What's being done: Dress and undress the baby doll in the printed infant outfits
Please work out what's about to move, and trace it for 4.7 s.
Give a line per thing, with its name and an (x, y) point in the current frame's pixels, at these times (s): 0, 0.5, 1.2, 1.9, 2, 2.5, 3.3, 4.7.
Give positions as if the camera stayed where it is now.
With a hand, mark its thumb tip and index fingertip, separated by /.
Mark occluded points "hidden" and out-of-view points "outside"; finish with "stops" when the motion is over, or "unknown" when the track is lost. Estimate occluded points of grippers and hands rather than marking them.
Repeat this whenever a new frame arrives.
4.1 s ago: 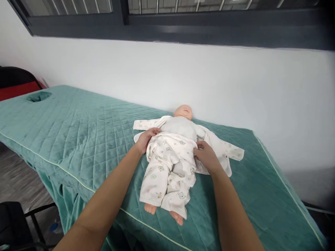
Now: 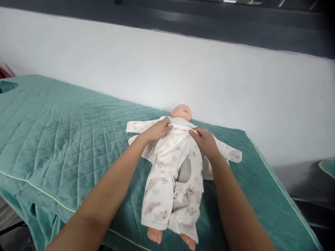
left hand: (172, 126)/(168, 127) (176, 123)/(175, 125) (169, 118)/(167, 120) (164, 128)/(167, 127) (164, 130)/(165, 129) (162, 135)/(163, 132) (164, 133)/(162, 135) (162, 136)/(164, 136)
right hand: (189, 131)/(194, 137) (192, 132)/(191, 134) (189, 124)/(189, 127) (194, 132)/(190, 128) (196, 135)/(194, 132) (195, 143)/(192, 146) (193, 149)/(193, 148) (191, 148)/(189, 146)

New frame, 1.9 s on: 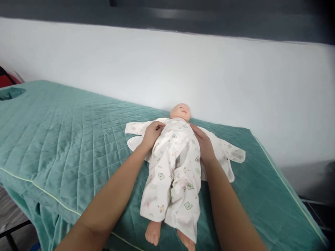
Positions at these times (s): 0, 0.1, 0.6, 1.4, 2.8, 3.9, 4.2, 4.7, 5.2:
printed infant pants: (174, 173) (174, 173) (174, 173) (171, 173) (172, 175) (177, 177) (178, 177) (181, 177) (175, 177)
left hand: (163, 128)/(165, 127) (162, 131)/(163, 129) (160, 135)/(161, 132) (162, 133)/(160, 135) (160, 136)/(162, 137) (169, 135)/(171, 136) (171, 137)/(172, 137) (170, 135)/(171, 139) (167, 134)/(170, 137)
right hand: (192, 132)/(189, 127) (195, 135)/(193, 131) (194, 143)/(192, 146) (191, 149)/(192, 148) (189, 148)/(188, 146) (192, 141)/(192, 138) (191, 141)/(192, 138) (193, 140)/(193, 141) (189, 143)/(188, 141)

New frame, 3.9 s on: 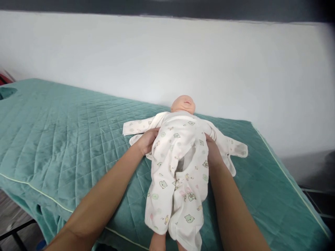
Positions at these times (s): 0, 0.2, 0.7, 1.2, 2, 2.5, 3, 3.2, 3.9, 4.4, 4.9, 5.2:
right hand: (192, 136)/(192, 133) (191, 136)/(192, 133) (193, 135)/(194, 136) (189, 138)/(188, 136) (191, 138)/(191, 136) (193, 136)/(191, 132) (200, 134)/(196, 132) (204, 132)/(201, 130) (198, 130)/(195, 128) (196, 127)/(195, 128) (192, 128)/(191, 133) (192, 125)/(191, 133)

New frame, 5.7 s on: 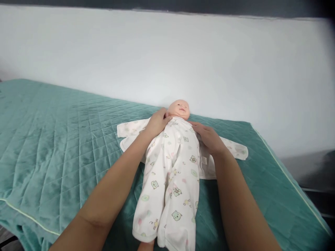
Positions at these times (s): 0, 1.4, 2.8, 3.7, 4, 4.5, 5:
printed infant pants: (170, 178) (169, 179) (161, 190) (163, 187) (163, 187) (165, 184) (164, 183)
left hand: (169, 117)/(166, 118) (151, 144)/(157, 137) (144, 141)/(148, 140) stops
right hand: (192, 127)/(186, 126) (196, 165)/(194, 151) outside outside outside outside/(171, 234) outside/(172, 241)

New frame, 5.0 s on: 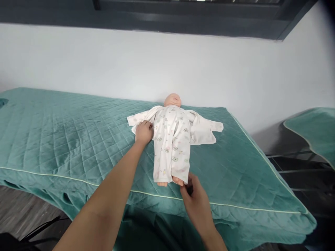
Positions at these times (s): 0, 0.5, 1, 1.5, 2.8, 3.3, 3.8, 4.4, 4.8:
printed infant pants: (172, 144) (174, 145) (171, 144) (173, 145) (173, 145) (173, 145) (178, 141) (174, 142) (173, 143)
left hand: (150, 127)/(153, 127) (150, 127)/(153, 127) (150, 127)/(153, 127) (150, 127)/(153, 127) (152, 127)/(154, 126) (159, 152)/(165, 144) (170, 146)/(172, 134) (161, 142)/(163, 141) (154, 148)/(160, 145)
right hand: (181, 181)/(181, 175) (194, 183)/(195, 175) (187, 181)/(185, 178) (173, 184)/(171, 178) (197, 150)/(193, 143) (187, 143)/(181, 136) (184, 142)/(180, 133) (183, 146)/(178, 140) (184, 147)/(178, 143)

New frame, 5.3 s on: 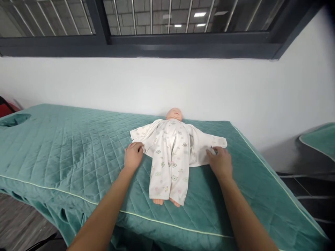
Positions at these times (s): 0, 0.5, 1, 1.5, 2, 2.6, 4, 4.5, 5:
printed infant jacket: (192, 142) (182, 137) (176, 138) (175, 136) (175, 139) stops
left hand: (140, 148)/(144, 146) (135, 143)/(136, 139) (137, 141)/(133, 139) (147, 134)/(144, 139) (169, 131)/(170, 134) (172, 117)/(174, 120) (173, 120)/(174, 118) stops
right hand: (206, 150)/(210, 149) (202, 135)/(205, 137) (186, 129)/(187, 135) (177, 121)/(180, 124) (180, 121)/(180, 124) (181, 120)/(178, 120) (174, 122)/(174, 121) (175, 121)/(175, 121) (177, 121)/(176, 123)

